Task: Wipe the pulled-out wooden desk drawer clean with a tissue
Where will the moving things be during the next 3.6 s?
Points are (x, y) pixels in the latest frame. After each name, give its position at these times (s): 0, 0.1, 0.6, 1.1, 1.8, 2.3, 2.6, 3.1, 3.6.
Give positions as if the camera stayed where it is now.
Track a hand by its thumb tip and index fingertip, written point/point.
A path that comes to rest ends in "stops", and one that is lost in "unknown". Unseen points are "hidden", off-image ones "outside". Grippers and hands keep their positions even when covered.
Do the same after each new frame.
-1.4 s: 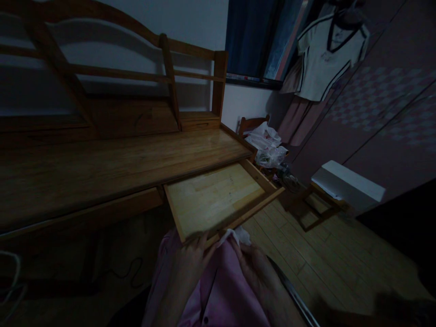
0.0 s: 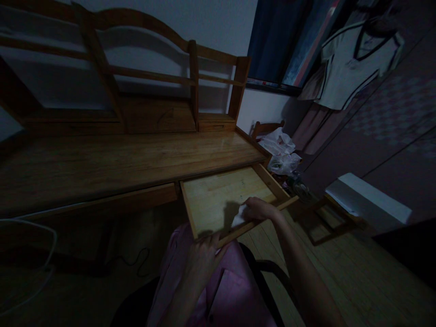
white tissue: (239, 216) (245, 210) (267, 195) (237, 221) (290, 226) (249, 217) (251, 218) (335, 237) (259, 217)
right hand: (249, 216)/(245, 214) (254, 209)/(248, 209) (274, 197)/(270, 196) (244, 216)/(240, 223) (291, 232)/(293, 225) (251, 238)/(247, 220) (265, 242)/(248, 229) (338, 240)/(343, 234) (256, 219)/(249, 220)

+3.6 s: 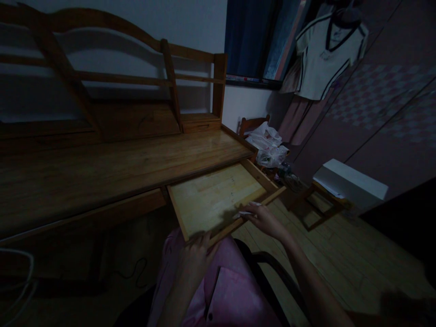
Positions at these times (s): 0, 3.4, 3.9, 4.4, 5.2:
white tissue: (247, 211) (248, 224) (247, 256) (237, 254) (229, 260)
right hand: (243, 214)/(237, 216) (251, 226)/(247, 217) (245, 233)/(243, 234) (231, 236)/(231, 237) (228, 243)/(224, 244)

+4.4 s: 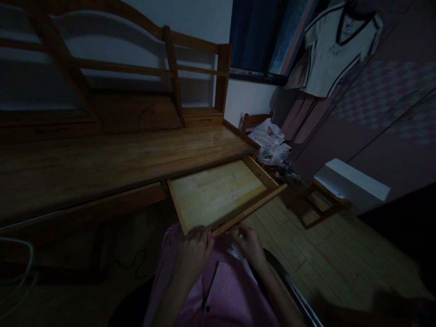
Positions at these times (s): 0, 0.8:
white tissue: (236, 250) (228, 256)
right hand: (231, 232)/(230, 233) (228, 239)/(223, 239)

